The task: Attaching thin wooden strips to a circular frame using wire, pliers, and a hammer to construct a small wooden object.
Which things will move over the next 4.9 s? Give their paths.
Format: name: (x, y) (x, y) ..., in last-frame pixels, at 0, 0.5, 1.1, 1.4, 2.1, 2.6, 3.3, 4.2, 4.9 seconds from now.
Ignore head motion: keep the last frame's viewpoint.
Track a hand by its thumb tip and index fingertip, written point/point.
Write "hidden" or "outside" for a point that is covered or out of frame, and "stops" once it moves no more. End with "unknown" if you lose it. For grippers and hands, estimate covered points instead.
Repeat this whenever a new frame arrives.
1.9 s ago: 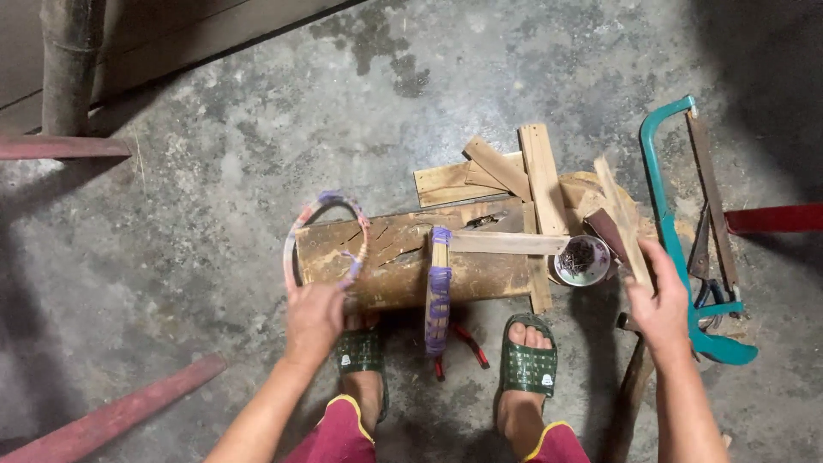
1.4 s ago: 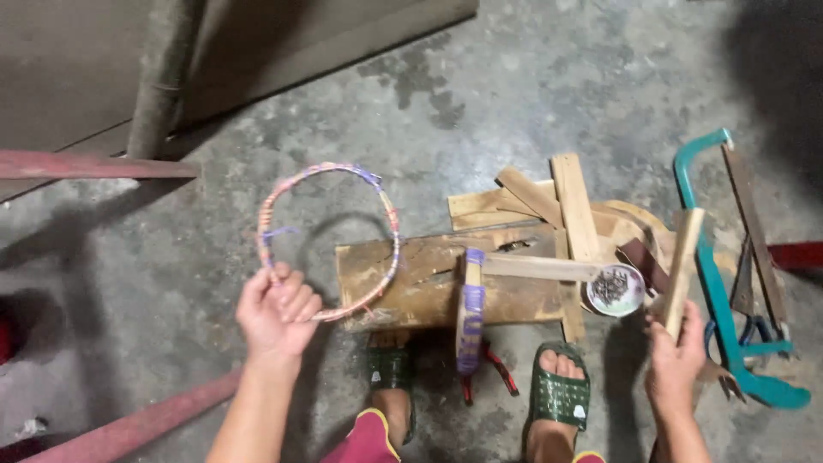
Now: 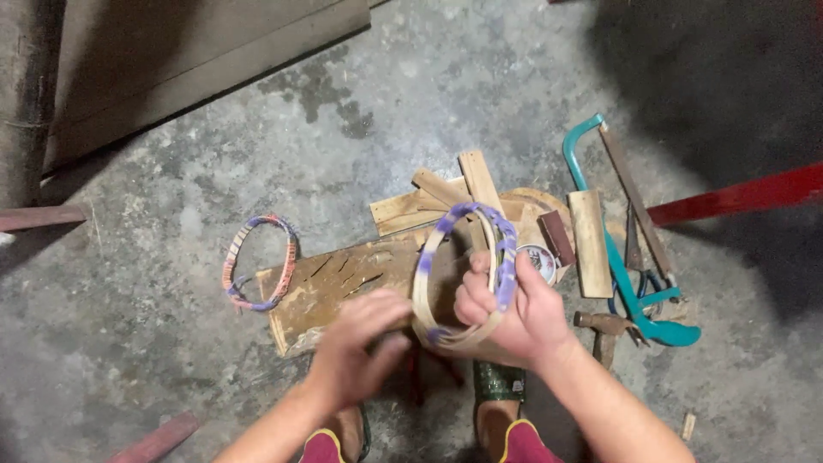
purple wrapped hoop with attached wooden strip: (465, 277) (400, 286) (380, 290) (383, 295) (371, 302) (384, 310) (385, 321) (371, 313) (347, 308)
left hand: (406, 343)/(410, 304) (425, 358)/(424, 351) (376, 323)/(389, 332) (332, 302)/(354, 294) (380, 336)/(386, 332) (363, 332)/(369, 325) (381, 318)/(374, 301) (371, 298)/(359, 294) (358, 288)/(341, 281)
right hand: (516, 252)/(479, 268) (440, 313)/(417, 305) (495, 293)/(472, 270) (527, 295)/(511, 274) (487, 308)/(474, 298) (487, 274)/(482, 249) (495, 286)/(483, 268) (509, 287)/(503, 272) (431, 353)/(417, 336)

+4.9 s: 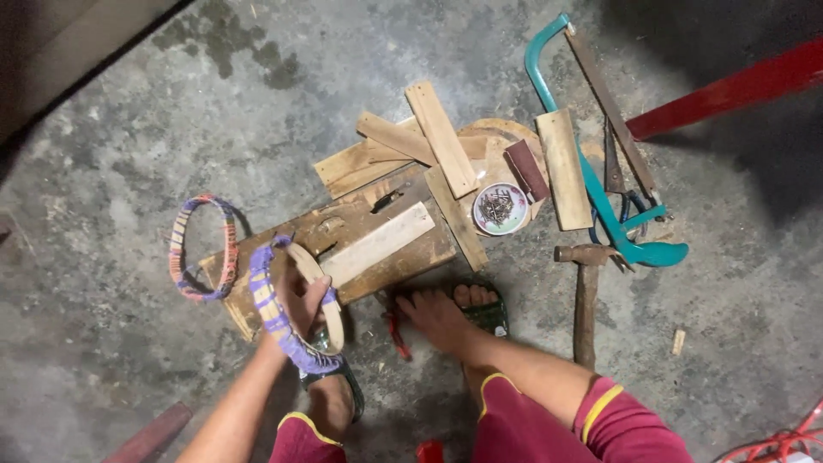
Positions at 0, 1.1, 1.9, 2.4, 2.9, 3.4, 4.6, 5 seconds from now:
purple wrapped hoop with attached wooden strip: (315, 286) (304, 273) (297, 264) (302, 271) (310, 285) (310, 285) (312, 295) (334, 342)
red-handled pliers: (399, 328) (422, 305) (465, 289) (447, 249) (430, 282) (446, 274) (486, 266) (500, 276)
left hand: (323, 262)/(305, 256) (419, 317)/(412, 275) (415, 254)/(400, 212) (393, 256)/(394, 229) (457, 314)/(454, 312) (462, 306)/(455, 302) (410, 284)/(403, 252) (422, 258)/(401, 254)
right hand: (417, 312)/(400, 298) (453, 333)/(428, 285) (472, 300)/(469, 255) (450, 256)/(447, 226) (439, 289)/(432, 255) (443, 325)/(447, 294) (496, 304)/(504, 300) (516, 309)/(525, 298)

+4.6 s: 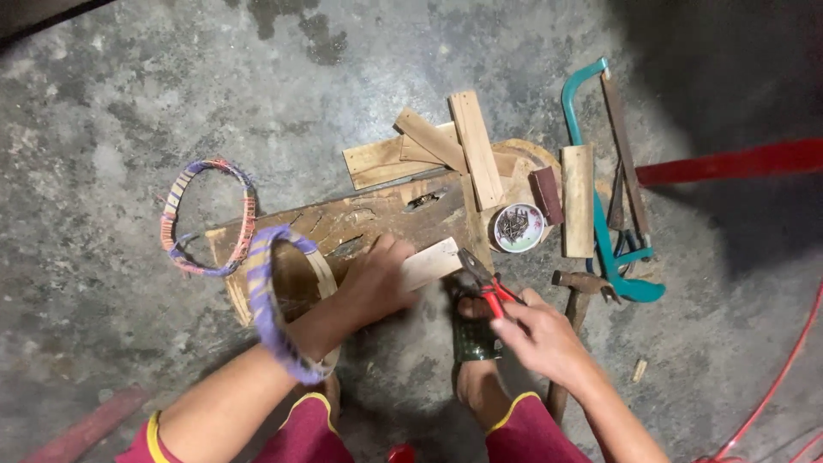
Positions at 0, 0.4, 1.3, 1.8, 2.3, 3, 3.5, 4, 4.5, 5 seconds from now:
purple wrapped hoop with attached wooden strip: (315, 289) (327, 343) (336, 350) (354, 352) (345, 338) (376, 343) (394, 325) (390, 327) (395, 341) (395, 332)
red-handled pliers: (489, 287) (508, 298) (475, 292) (472, 273) (474, 270) (460, 281) (449, 289) (436, 286) (467, 283) (453, 269)
left hand: (412, 293)/(410, 260) (429, 269)/(407, 262) (412, 263)/(410, 263) (438, 256)/(413, 246) (399, 367)/(403, 362) (422, 288)/(399, 254) (430, 289)/(413, 275) (417, 277)/(416, 276) (426, 286)/(432, 291) (411, 269)/(414, 270)
right hand: (497, 325)/(499, 322) (523, 332)/(526, 323) (474, 330)/(491, 307) (476, 305)/(495, 314) (492, 290)/(497, 308) (481, 295)/(486, 283) (476, 291)/(463, 295) (438, 303)/(439, 301) (484, 322)/(476, 318) (465, 293)/(474, 282)

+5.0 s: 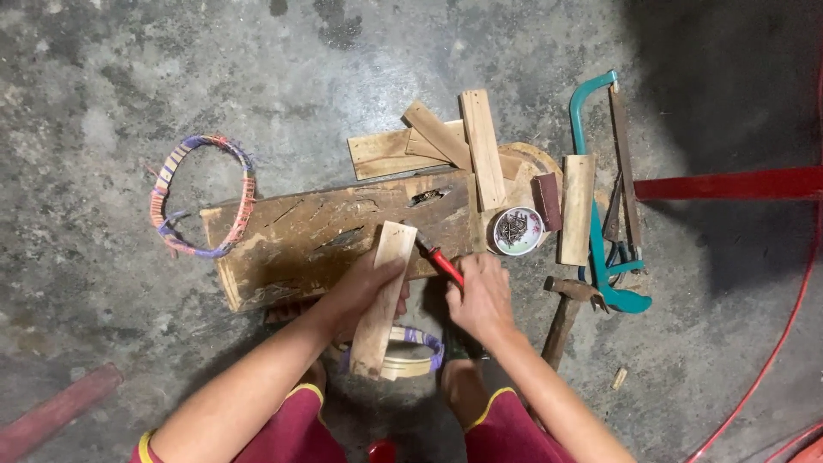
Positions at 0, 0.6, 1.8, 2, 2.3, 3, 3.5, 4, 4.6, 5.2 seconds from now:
purple wrapped hoop with attached wooden strip: (381, 327) (375, 329) (355, 364) (343, 352) (365, 366) (349, 376) (348, 378) (344, 380) (368, 365) (384, 379)
red-handled pliers: (440, 261) (438, 252) (435, 263) (463, 268) (445, 275) (427, 318) (423, 328) (433, 327) (459, 310) (440, 311)
left hand: (399, 260)/(401, 261) (395, 266)/(396, 261) (397, 286)/(404, 278) (385, 286)/(391, 284) (376, 279)/(371, 313) (371, 289)/(348, 307) (384, 287)/(405, 308) (371, 281)/(357, 320) (382, 276)/(417, 271) (368, 289)/(403, 294)
right hand: (451, 287)/(460, 275) (443, 292)/(455, 243) (456, 293)/(453, 251) (467, 297)/(480, 252) (441, 308)/(446, 270) (446, 335)/(434, 341) (446, 342)/(444, 349) (458, 346)/(452, 356) (487, 327)/(479, 335) (464, 335)/(457, 331)

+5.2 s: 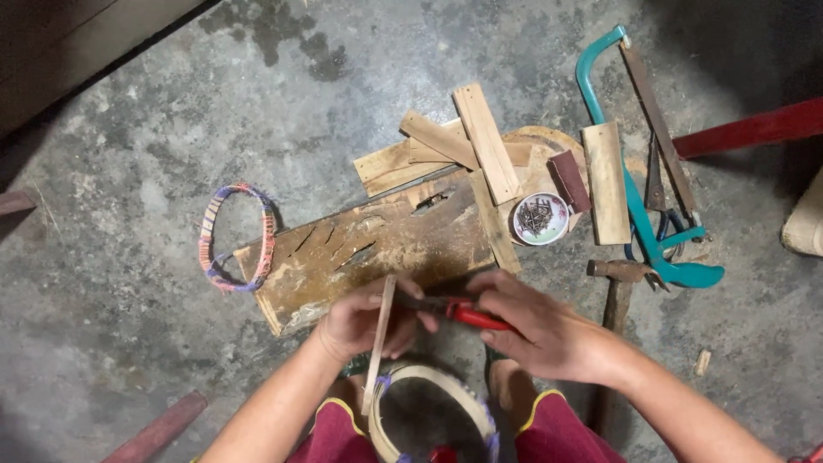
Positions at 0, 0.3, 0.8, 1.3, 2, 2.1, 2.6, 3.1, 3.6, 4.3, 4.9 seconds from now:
purple wrapped hoop with attached wooden strip: (405, 383) (405, 382) (399, 376) (400, 379) (406, 329) (403, 328) (399, 342) (394, 342) (392, 342) (389, 348) (395, 343)
red-handled pliers: (460, 313) (460, 334) (467, 340) (463, 365) (473, 319) (464, 322) (441, 356) (433, 350) (432, 351) (433, 358) (447, 335)
left hand: (384, 298)/(417, 300) (380, 315)/(412, 312) (381, 323)/(405, 313) (379, 340)/(402, 328) (417, 314)/(399, 258) (404, 308)/(399, 257) (393, 311)/(409, 275) (382, 326)/(408, 288) (384, 328)/(409, 296) (391, 346)/(412, 309) (406, 341)/(407, 313)
right hand: (487, 335)/(481, 332) (486, 360)/(492, 359) (494, 376)/(498, 370) (487, 405)/(486, 381) (481, 370)/(495, 360) (473, 381)/(489, 362) (457, 379)/(438, 363) (455, 416)/(441, 367) (459, 422)/(448, 376) (461, 430)/(463, 387) (468, 364)/(465, 349)

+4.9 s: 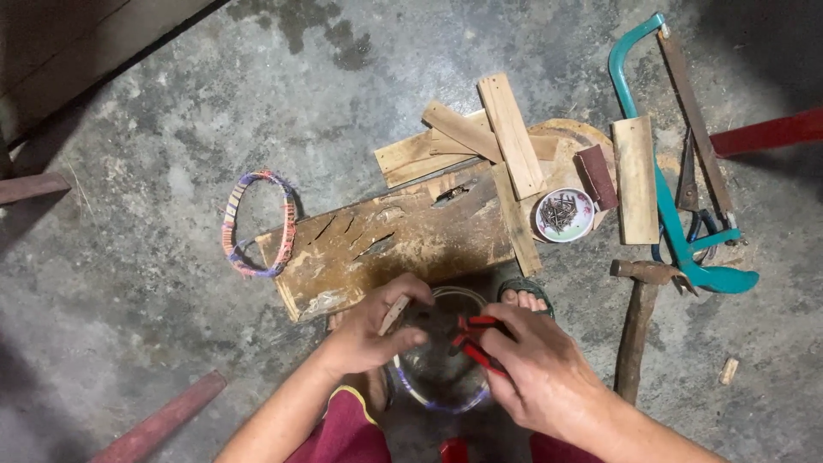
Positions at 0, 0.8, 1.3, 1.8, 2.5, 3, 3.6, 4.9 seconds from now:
purple wrapped hoop with attached wooden strip: (415, 341) (421, 338) (421, 339) (417, 344) (406, 349) (366, 335) (378, 319) (317, 312)
red-handled pliers: (469, 336) (467, 330) (469, 338) (467, 334) (478, 271) (459, 251) stops
claw hammer: (640, 315) (640, 315) (640, 315) (640, 315) (640, 315) (651, 296) (627, 323) (392, 260)
left hand: (427, 340)/(428, 311) (417, 324)/(427, 301) (416, 328)/(428, 307) (422, 317)/(426, 312) (381, 302)/(393, 258) (361, 317)/(356, 280) (407, 284)/(402, 267) (363, 283)/(363, 277)
right hand: (491, 366)/(487, 351) (488, 358)/(494, 349) (489, 360)/(492, 356) (494, 363)/(495, 347) (488, 292)/(487, 280) (617, 302)/(630, 276) (610, 334)/(619, 315) (421, 282)/(417, 250)

